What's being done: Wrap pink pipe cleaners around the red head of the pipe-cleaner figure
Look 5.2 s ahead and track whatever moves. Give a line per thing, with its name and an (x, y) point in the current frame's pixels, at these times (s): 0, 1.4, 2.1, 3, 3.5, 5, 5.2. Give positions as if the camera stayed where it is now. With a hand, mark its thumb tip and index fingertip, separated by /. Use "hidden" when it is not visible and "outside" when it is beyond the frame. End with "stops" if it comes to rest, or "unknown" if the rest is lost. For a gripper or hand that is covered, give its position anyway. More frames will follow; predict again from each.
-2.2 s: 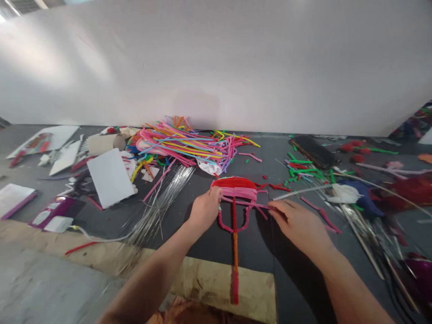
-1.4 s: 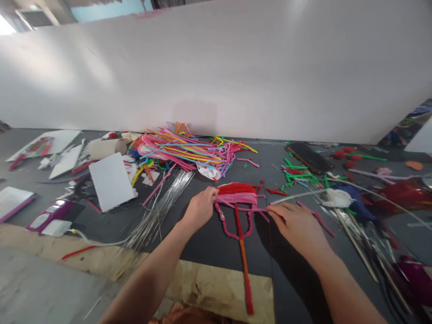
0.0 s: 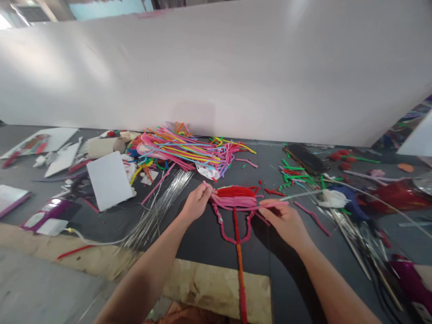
pink pipe cleaner: (238, 208) (237, 205) (237, 205) (235, 204) (235, 205) (235, 200) (235, 200)
left hand: (211, 187)/(212, 194) (227, 204)/(230, 206) (228, 205)/(231, 207) (228, 205)/(231, 206) (228, 207)/(230, 209) (230, 203)/(232, 206) (228, 205)/(229, 209)
right hand: (261, 207)/(259, 206) (245, 206)/(243, 204) (242, 206)/(242, 205) (240, 208)/(237, 208) (244, 206)/(242, 206) (238, 205)/(237, 208) (239, 206)/(239, 209)

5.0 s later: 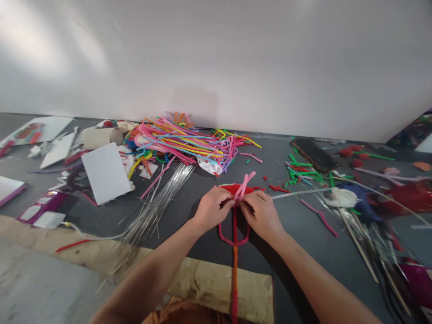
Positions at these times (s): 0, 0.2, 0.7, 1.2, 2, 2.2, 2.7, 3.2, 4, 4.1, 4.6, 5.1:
right hand: (241, 202)/(240, 205) (242, 203)/(242, 206) (243, 202)/(242, 206) (241, 203)/(239, 204) (243, 202)/(240, 204) (243, 203)/(241, 205) (242, 203)/(238, 202) (241, 202)/(238, 202) (246, 196)/(239, 191) (246, 195)/(240, 188) (252, 191)/(247, 192) (241, 202)/(238, 201)

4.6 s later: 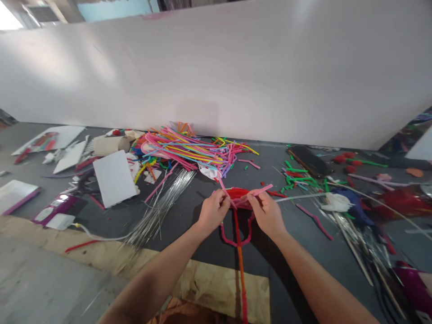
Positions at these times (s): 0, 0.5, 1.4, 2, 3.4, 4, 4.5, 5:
left hand: (228, 199)/(228, 202) (230, 199)/(230, 203) (212, 192)/(211, 181) (233, 204)/(237, 205) (233, 203)/(231, 209) (226, 202)/(227, 204) (209, 200)/(215, 195) (238, 233)/(235, 206)
right hand: (249, 195)/(245, 197) (239, 205)/(237, 205) (243, 206)/(242, 211) (239, 206)/(239, 204) (254, 211)/(242, 208) (254, 211)/(238, 205) stops

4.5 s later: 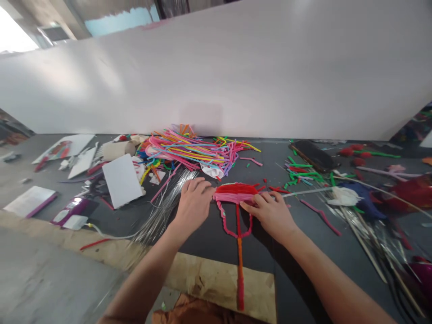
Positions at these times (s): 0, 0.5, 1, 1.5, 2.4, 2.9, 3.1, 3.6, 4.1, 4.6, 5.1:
red and pink pipe-cleaner figure: (238, 221) (239, 223) (239, 222) (239, 222) (239, 221) (239, 221) (239, 221) (232, 240) (232, 241) (233, 243) (239, 243)
pink pipe cleaner: (237, 200) (238, 199) (238, 200) (241, 201) (240, 199) (240, 201) (238, 201) (234, 222) (217, 224) (219, 226) (251, 227)
left hand: (211, 197)/(217, 192) (241, 229)/(238, 203) (243, 229)/(236, 203) (249, 224)/(239, 202) (248, 223)/(240, 200) (241, 215)/(235, 192) (225, 195)/(216, 168) (241, 219)/(253, 194) (245, 226)/(245, 207) (245, 225)/(242, 213) (254, 230)/(252, 222)
right hand: (254, 209)/(241, 203) (254, 209)/(241, 203) (260, 209)/(250, 206) (265, 207)/(257, 209) (257, 207)/(254, 191) (259, 206)/(256, 204) (261, 208)/(257, 205) (249, 220)/(243, 218) (251, 218)/(242, 218) (251, 220)/(245, 224) (252, 226)/(248, 229)

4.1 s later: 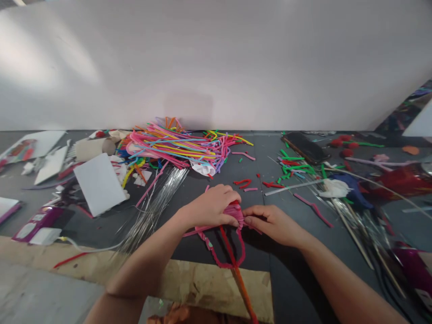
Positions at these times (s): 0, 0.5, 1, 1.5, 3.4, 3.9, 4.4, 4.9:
red and pink pipe-cleaner figure: (227, 245) (227, 248) (234, 250) (234, 247) (239, 251) (231, 252) (226, 254) (224, 266)
pink pipe cleaner: (209, 228) (212, 230) (246, 231) (246, 227) (212, 242) (203, 251) (200, 247) (199, 263)
scissors with yellow and red handles: hidden hidden hidden hidden hidden hidden (358, 243) (252, 250)
left hand: (240, 228)/(238, 207) (239, 228)/(236, 215) (249, 234)/(247, 225) (248, 225)/(249, 225) (222, 217)/(221, 216) (217, 225)/(217, 220) (207, 227)/(209, 220) (208, 236)/(213, 222)
right hand: (245, 219)/(236, 219) (245, 222)/(239, 225) (247, 230)/(243, 232) (244, 221)/(240, 226) unknown

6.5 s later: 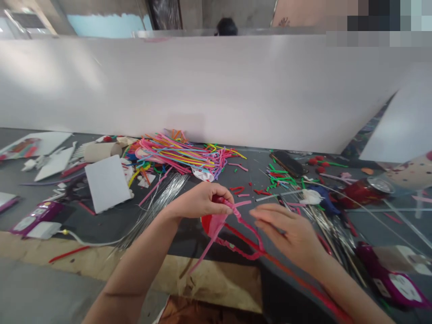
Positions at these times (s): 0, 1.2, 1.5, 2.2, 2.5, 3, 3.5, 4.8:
red and pink pipe-cleaner figure: (236, 234) (239, 234) (240, 233) (249, 207) (235, 209) (229, 215) stops
pink pipe cleaner: (219, 229) (219, 226) (218, 227) (239, 191) (232, 193) (225, 199) stops
left hand: (234, 213)/(232, 210) (239, 212)/(237, 213) (239, 210)/(238, 210) (233, 210)/(237, 199) (223, 198)/(226, 200) (227, 210)/(234, 204) (223, 208)/(229, 206) (225, 205)/(228, 207)
right hand: (262, 221)/(251, 216) (247, 229)/(234, 213) (242, 222)/(236, 218) (259, 194)/(259, 192) (254, 196)/(250, 200) (248, 201)/(244, 203) (246, 206)/(242, 205) (239, 220)/(231, 211)

